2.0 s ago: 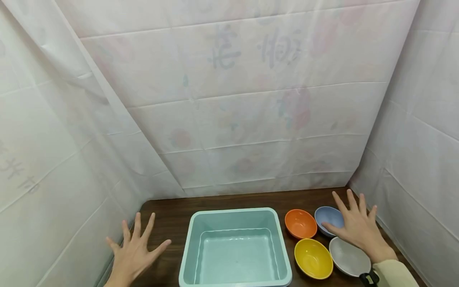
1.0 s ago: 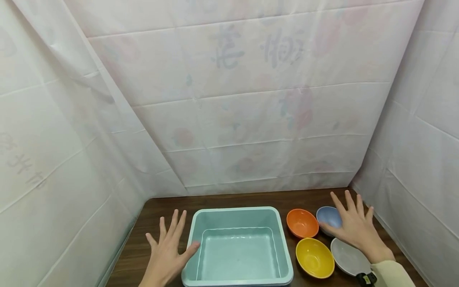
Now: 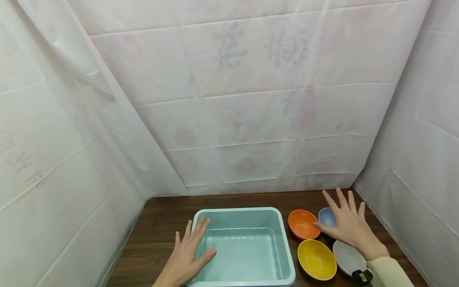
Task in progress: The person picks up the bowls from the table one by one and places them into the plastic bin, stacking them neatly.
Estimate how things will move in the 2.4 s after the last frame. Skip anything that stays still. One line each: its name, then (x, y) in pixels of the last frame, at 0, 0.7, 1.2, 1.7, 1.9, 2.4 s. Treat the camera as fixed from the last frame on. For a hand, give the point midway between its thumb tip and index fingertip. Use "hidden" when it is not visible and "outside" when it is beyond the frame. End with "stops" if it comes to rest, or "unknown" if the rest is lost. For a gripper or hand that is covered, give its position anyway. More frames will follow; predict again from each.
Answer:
right hand: (314, 207) (309, 208) (307, 210) (301, 210) (298, 212) (292, 213)

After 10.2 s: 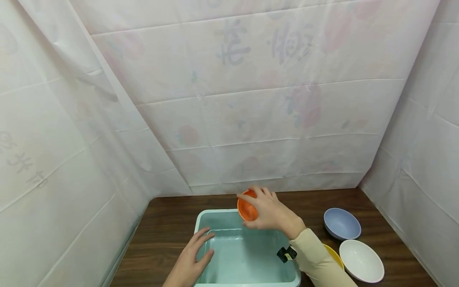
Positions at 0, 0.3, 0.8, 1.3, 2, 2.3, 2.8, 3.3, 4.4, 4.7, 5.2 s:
orange bowl: (255, 206) (252, 207) (250, 211) (246, 218) (242, 227) (241, 230) (241, 235) (243, 240) (244, 247) stops
right hand: (233, 210) (231, 212) (229, 216) (226, 223) (222, 235) (222, 239) (222, 245) (224, 251) (226, 259) stops

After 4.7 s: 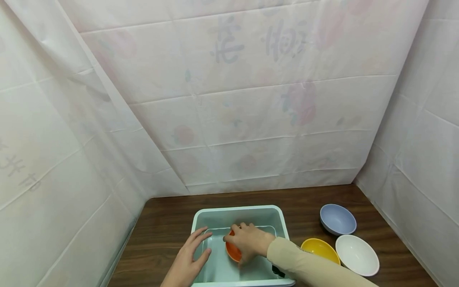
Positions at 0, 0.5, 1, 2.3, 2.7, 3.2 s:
right hand: (224, 258) (223, 259) (221, 258) (222, 241) (230, 228) (247, 224)

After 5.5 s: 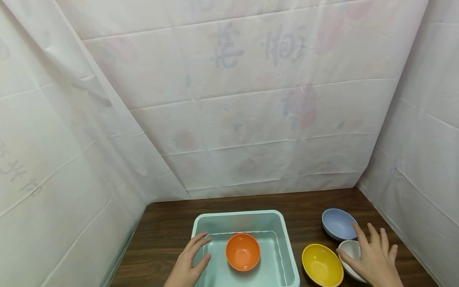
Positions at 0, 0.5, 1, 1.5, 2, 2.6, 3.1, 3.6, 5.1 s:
blue bowl: (340, 224) (340, 224) (340, 224) (340, 224) (340, 224) (340, 224) (340, 224) (339, 222) (319, 204)
right hand: (341, 236) (341, 240) (336, 230) (326, 215) (323, 217) (324, 221) (322, 221) (321, 220) (300, 204)

